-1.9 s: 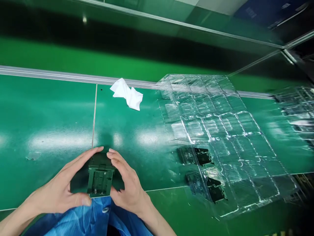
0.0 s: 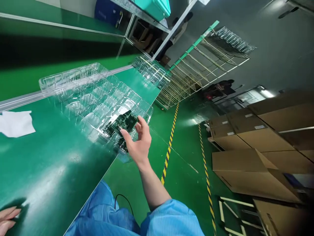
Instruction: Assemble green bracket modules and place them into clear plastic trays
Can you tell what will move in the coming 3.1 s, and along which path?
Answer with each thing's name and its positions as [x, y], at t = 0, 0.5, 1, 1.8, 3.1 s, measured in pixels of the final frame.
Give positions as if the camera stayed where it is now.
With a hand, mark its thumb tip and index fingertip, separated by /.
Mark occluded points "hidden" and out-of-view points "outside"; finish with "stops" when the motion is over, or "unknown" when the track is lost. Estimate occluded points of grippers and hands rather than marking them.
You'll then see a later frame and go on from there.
green bracket module: [126, 122] [93, 118] [93, 118] [63, 145] [64, 148]
clear plastic tray: [101, 108] [101, 108] [109, 111] [121, 98] [114, 107]
right hand: [124, 127]/[138, 113] [123, 120]/[126, 117] [141, 124]/[144, 121] [141, 151]/[157, 134] [141, 154]/[155, 136]

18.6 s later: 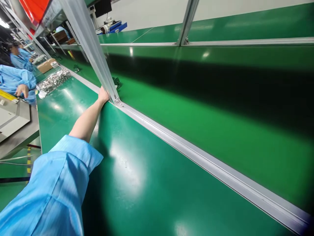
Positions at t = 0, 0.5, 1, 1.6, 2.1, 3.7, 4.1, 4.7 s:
green bracket module: [227, 144] [227, 144] [227, 144] [227, 144] outside hidden hidden hidden
green bracket module: [116, 83] [106, 92] outside outside outside outside outside outside

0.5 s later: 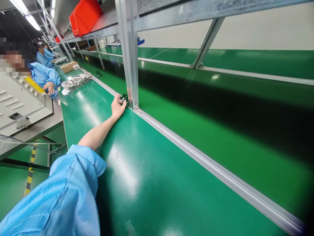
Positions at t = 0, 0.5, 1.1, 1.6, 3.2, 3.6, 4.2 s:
green bracket module: [234, 157] [234, 157] [234, 157] outside hidden hidden outside
green bracket module: [123, 99] [115, 233] outside outside outside outside outside
left hand: [124, 98]/[121, 95] outside/[112, 218] outside outside unknown

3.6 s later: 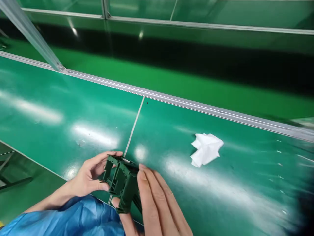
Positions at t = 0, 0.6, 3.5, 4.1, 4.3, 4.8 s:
green bracket module: hidden [127, 189] [129, 192] [129, 192] [130, 192] [127, 200]
green bracket module: [112, 172] [113, 174] [122, 185] [121, 182] [120, 182] [117, 188]
left hand: [109, 188]/[116, 152] [110, 186]/[116, 154] [111, 190]/[119, 168] [115, 191]/[122, 167] [114, 191]/[121, 165] [114, 197]/[120, 168]

